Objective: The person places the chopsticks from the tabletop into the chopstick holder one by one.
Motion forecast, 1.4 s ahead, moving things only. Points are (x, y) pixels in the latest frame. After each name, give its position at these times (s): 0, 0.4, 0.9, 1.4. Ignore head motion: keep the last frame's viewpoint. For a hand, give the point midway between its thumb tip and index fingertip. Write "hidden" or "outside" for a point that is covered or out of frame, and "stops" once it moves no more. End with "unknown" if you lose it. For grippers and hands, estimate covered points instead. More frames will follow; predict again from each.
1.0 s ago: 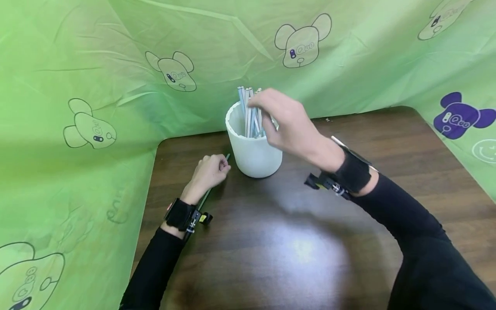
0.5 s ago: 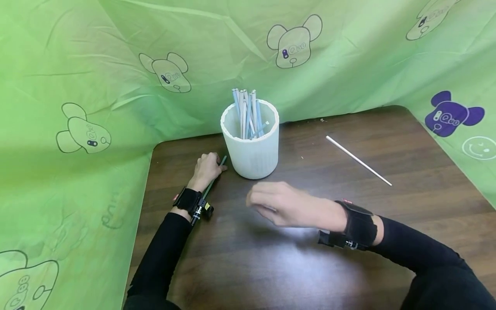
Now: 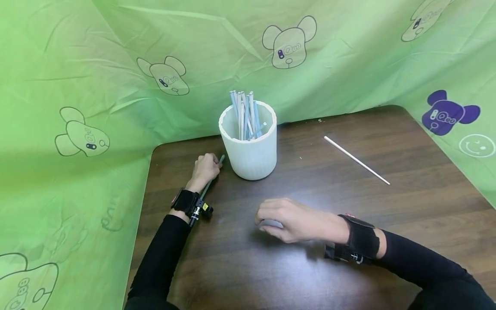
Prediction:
light blue chopstick: (207, 189) (190, 178) (176, 111) (204, 67)
left hand: (217, 166) (200, 142) (173, 71) (186, 22)

